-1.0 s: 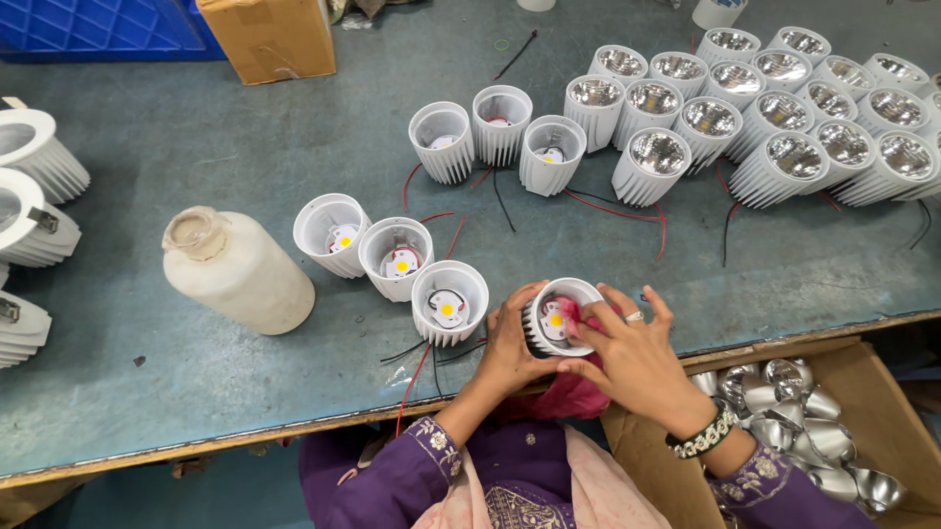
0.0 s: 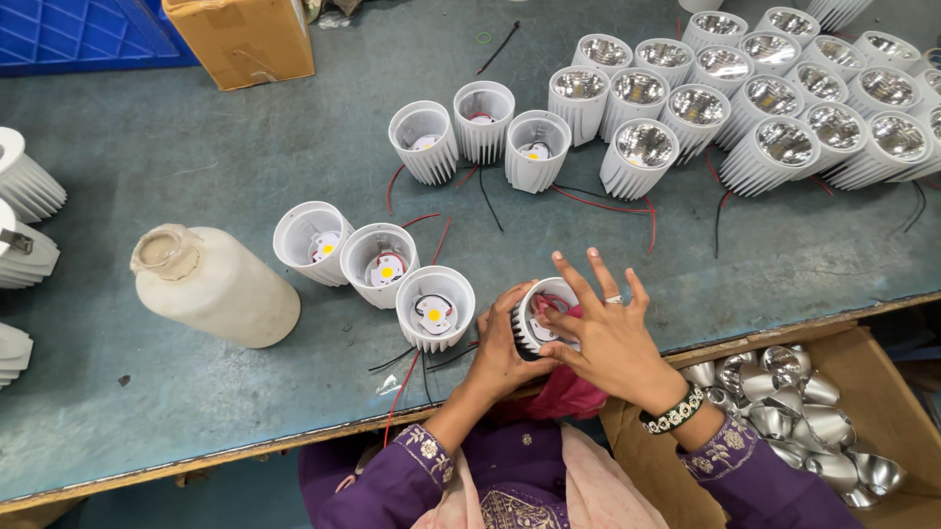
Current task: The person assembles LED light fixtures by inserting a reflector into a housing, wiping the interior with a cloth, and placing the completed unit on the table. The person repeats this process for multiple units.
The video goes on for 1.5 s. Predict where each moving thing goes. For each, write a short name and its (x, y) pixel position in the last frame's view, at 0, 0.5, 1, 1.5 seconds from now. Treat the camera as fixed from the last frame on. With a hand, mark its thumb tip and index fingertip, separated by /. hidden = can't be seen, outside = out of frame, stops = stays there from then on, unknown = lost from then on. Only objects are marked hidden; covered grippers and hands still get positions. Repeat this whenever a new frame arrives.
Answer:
right hand: (541, 351)/(543, 319) (544, 351)/(543, 319) (549, 357)/(554, 325) (572, 343)/(572, 348)

